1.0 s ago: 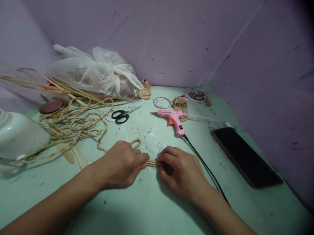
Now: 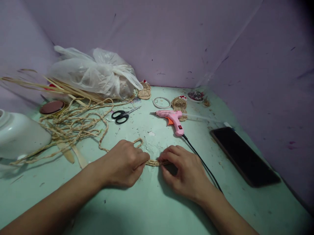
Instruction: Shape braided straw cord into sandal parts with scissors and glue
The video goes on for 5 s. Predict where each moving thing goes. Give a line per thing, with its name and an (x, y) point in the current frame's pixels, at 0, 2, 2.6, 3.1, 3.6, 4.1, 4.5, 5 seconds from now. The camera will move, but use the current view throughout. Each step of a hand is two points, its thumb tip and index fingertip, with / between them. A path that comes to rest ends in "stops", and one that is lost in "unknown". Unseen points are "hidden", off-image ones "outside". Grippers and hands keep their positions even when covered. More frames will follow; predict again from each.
braided straw cord with folded end: (154, 163) (156, 163) (155, 163) (150, 161) (147, 161) (149, 160) (164, 150) (158, 156)
left hand: (141, 164)/(144, 165) (142, 161)/(147, 162) (143, 161)/(144, 164) (142, 160)/(141, 163) (141, 157)/(144, 157) (145, 151)/(149, 150) (160, 162)/(158, 157) (151, 147)/(145, 145)
right hand: (164, 166)/(158, 164) (164, 169)/(160, 161) (157, 173)/(154, 163) (154, 165)/(151, 164) (154, 164)/(151, 164) (155, 162)/(151, 161) (165, 156)/(162, 152) (159, 164)/(158, 154)

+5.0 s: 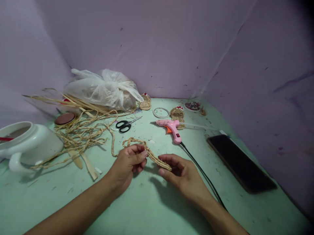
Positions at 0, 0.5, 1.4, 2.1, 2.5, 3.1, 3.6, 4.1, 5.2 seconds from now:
braided straw cord with folded end: (157, 161) (155, 160) (161, 169) (131, 169) (128, 170) (122, 166) (135, 168) (132, 169) (136, 167)
left hand: (151, 153)/(146, 151) (157, 162)/(156, 170) (163, 171)/(160, 173) (115, 182)/(122, 180) (105, 187)/(119, 180) (103, 187)/(117, 178) (121, 180)/(129, 178) (123, 174)/(122, 182) (128, 171)/(128, 176)
right hand: (158, 169)/(157, 160) (157, 164)/(160, 163) (164, 166)/(159, 158) (160, 167)/(166, 181) (155, 139)/(151, 132) (175, 84)/(179, 88) (142, 173)/(133, 164) (141, 169)/(137, 167) (139, 171)/(137, 167)

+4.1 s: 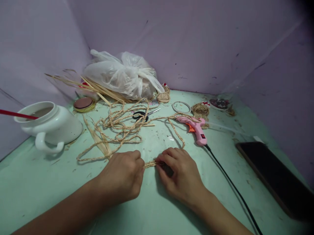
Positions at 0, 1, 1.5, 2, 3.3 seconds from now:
braided straw cord with folded end: (151, 164) (155, 163) (151, 164) (151, 165) (146, 157)
left hand: (142, 168)/(139, 175) (147, 166)/(146, 171) (144, 166)/(144, 169) unknown
right hand: (160, 166)/(156, 163) (159, 168)/(156, 163) (157, 167)/(155, 165) (161, 169)/(156, 159) (198, 138)/(199, 138)

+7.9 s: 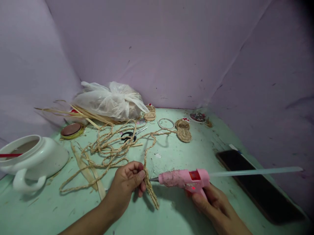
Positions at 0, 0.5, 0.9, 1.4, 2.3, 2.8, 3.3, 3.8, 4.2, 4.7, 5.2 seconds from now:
braided straw cord with folded end: (151, 191) (151, 190) (150, 188) (149, 186) (147, 184) (145, 180) (144, 178) (144, 177) (143, 176) (144, 175) (141, 180)
pink hot glue gun: (186, 180) (187, 181) (187, 182) (189, 182) (188, 184) (188, 184) (190, 186) (191, 188) (191, 189) (194, 190) (184, 143)
left hand: (149, 171)/(145, 174) (148, 170)/(145, 172) (147, 168)/(143, 169) (146, 168)/(142, 168) (144, 166)/(141, 167) (143, 164)/(139, 164) (143, 164)/(138, 162) (141, 163)/(137, 162) (141, 163)/(136, 161) (140, 162)/(134, 160) (139, 165)/(134, 164)
right hand: (193, 191)/(183, 187) (192, 192)/(185, 190) (192, 193)/(187, 196) (192, 193)/(185, 195) (192, 195)/(187, 196) (194, 196)/(190, 200) (194, 196)/(193, 203) (196, 198)/(196, 206) (196, 199)/(199, 207) (201, 201)/(199, 209) (184, 153)/(189, 156)

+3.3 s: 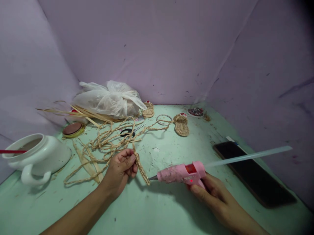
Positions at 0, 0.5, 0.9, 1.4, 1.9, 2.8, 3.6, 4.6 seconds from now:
braided straw cord with folded end: (141, 169) (141, 169) (141, 168) (141, 167) (139, 171) (140, 181) (136, 171) (139, 168)
pink hot glue gun: (184, 174) (185, 176) (186, 177) (188, 177) (180, 136) (161, 138) stops
left hand: (140, 156)/(136, 156) (138, 155)/(135, 155) (138, 155)/(134, 154) (138, 155)/(133, 154) (136, 157)/(132, 157) (141, 163)/(137, 165) (134, 156)/(131, 158) (132, 156)/(132, 151)
right hand: (189, 183)/(189, 190) (190, 185)/(191, 193) (191, 186)/(194, 194) (194, 187)/(194, 195) (180, 145)/(185, 148) (145, 150)/(136, 150) (146, 157)/(135, 160) (149, 161)/(133, 165)

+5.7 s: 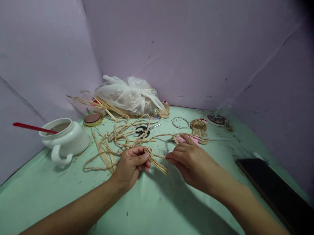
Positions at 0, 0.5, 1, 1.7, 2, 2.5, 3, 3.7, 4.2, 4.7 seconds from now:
braided straw cord with folded end: (157, 163) (157, 163) (157, 163) (158, 165) (156, 161) (156, 159) (156, 161) (156, 160) (160, 169) (167, 181)
left hand: (152, 155)/(151, 153) (153, 155)/(150, 155) (151, 154)/(149, 154) (155, 155)/(152, 154) (152, 152)/(149, 153) (151, 150)/(148, 151) (152, 151)/(149, 152) (151, 150)/(147, 150) (151, 156)/(146, 142) (162, 184)/(165, 183)
right hand: (173, 160)/(169, 166) (172, 161)/(170, 164) (175, 163)/(156, 160) (176, 167)/(154, 163) (175, 160)/(176, 165) (183, 165)/(176, 167) (172, 161)/(162, 157) (167, 169)/(162, 164) (175, 174)/(170, 173) (175, 183)/(171, 182)

